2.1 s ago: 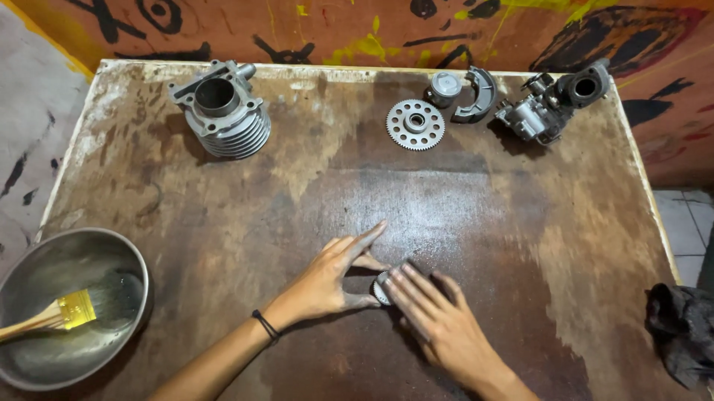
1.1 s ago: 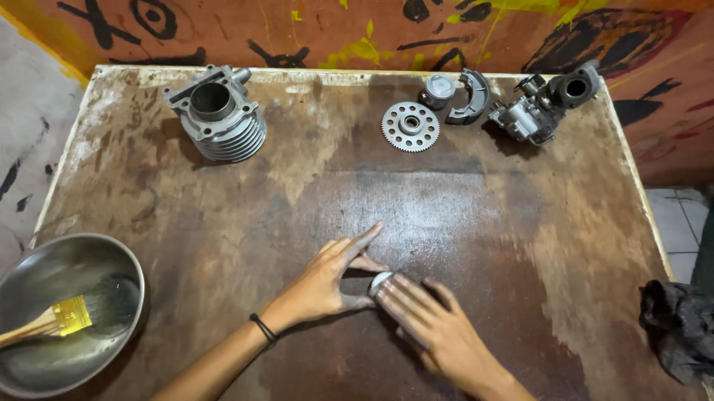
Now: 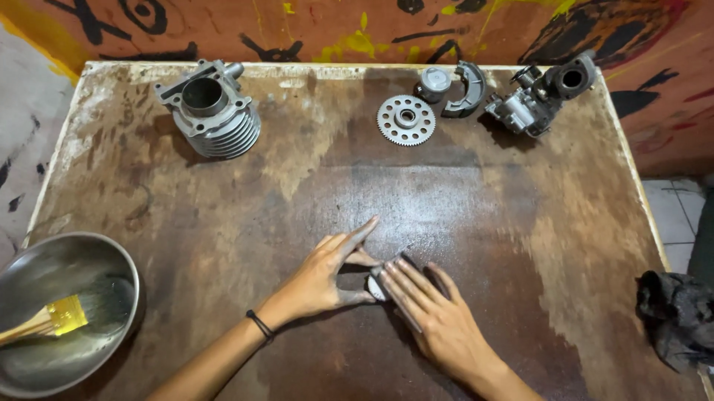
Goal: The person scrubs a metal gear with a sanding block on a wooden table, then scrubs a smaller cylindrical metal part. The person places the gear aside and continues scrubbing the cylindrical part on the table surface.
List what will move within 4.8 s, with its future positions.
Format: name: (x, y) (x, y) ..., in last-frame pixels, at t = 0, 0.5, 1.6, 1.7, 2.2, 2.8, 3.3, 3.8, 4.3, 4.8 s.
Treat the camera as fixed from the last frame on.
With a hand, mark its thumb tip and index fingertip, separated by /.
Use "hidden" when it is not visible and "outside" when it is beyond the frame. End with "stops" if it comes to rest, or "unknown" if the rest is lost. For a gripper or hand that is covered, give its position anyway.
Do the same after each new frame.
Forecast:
dark sanding block: (404, 285) (399, 295) (394, 310) (404, 290) (398, 297) (407, 282) (403, 292) (393, 307) (394, 307) (398, 299)

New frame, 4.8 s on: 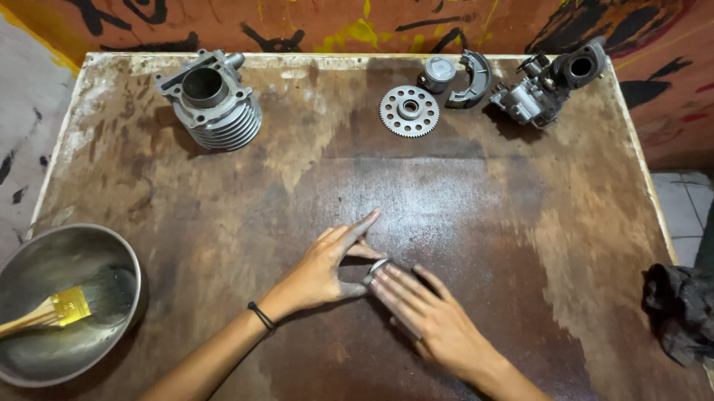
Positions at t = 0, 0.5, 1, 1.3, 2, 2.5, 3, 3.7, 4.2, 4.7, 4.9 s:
dark sanding block: (397, 291) (404, 275) (403, 277) (407, 274) (390, 298) (398, 296) (403, 283) (400, 287) (394, 282) (391, 294) (395, 296)
right hand: (395, 318)/(375, 277) (401, 313)/(379, 273) (392, 316)/(376, 276) (396, 311)/(381, 270) (394, 315)/(374, 276) (400, 318)/(379, 280) (403, 315)/(377, 278) (399, 318)/(377, 278) (400, 311)/(381, 272) (403, 317)/(375, 278) (413, 315)/(377, 284)

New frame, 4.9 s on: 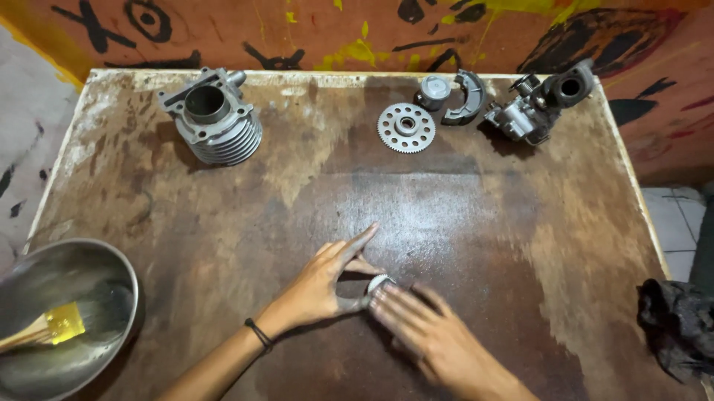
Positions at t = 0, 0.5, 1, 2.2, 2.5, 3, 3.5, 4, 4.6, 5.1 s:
small metal gear: (382, 288) (380, 289) (381, 289) (379, 290) (379, 287) (382, 287) (387, 286) (383, 271) (417, 264) (414, 264)
dark sanding block: (395, 312) (391, 293) (399, 290) (399, 292) (396, 305) (394, 314) (411, 296) (404, 283) (443, 278) (437, 271)
left hand: (372, 306)/(373, 220) (373, 308)/(373, 219) (373, 307)/(373, 218) (372, 307)/(372, 217) (372, 304)/(371, 216) (371, 309)/(373, 221) (385, 311)/(383, 219) (401, 293)/(383, 208) (417, 286)/(416, 227) (427, 286)/(417, 246)
right hand: (413, 331)/(377, 299) (389, 334)/(373, 292) (401, 327)/(377, 289) (389, 325)/(380, 284) (391, 335)/(375, 293) (395, 344)/(380, 302) (399, 324)/(394, 284) (408, 319)/(399, 277) (437, 302)/(433, 258) (430, 295)/(430, 253)

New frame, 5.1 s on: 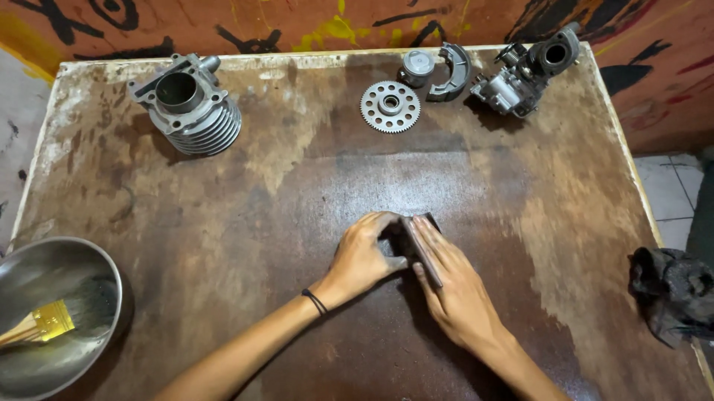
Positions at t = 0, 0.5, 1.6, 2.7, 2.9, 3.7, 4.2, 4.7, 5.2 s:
small metal gear: (402, 242) (401, 241) (403, 235) (404, 233) (401, 234) (424, 215) (400, 218) (396, 213) (406, 223)
dark sanding block: (423, 247) (423, 254) (421, 237) (427, 242) (425, 245) (453, 244) (430, 253) (423, 241) (425, 216)
left hand: (416, 263)/(404, 224) (415, 258)/(401, 231) (409, 252)/(396, 224) (401, 225)/(406, 214) (390, 206)/(401, 203) (405, 177)/(423, 204) (379, 180)/(417, 196) (382, 183)/(405, 198) (377, 182)/(414, 200)
right hand: (418, 271)/(416, 229) (416, 264)/(419, 223) (415, 255)/(415, 213) (418, 261)/(416, 216) (414, 263)/(413, 211) (431, 265)/(442, 203) (416, 271)/(427, 195) (409, 270)/(430, 183) (401, 261)/(416, 182)

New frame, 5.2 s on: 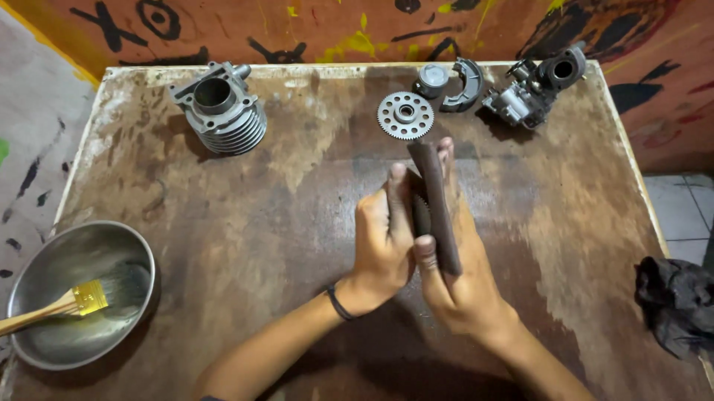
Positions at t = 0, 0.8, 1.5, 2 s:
dark sanding block: (436, 208) (443, 221) (438, 243) (439, 235)
left hand: (395, 176)/(427, 198) (387, 170)/(423, 193) (378, 160)/(414, 201) (403, 179)/(408, 215)
right hand: (413, 248)/(430, 179) (426, 252)/(434, 189) (416, 277)/(431, 203) (421, 269)/(431, 201)

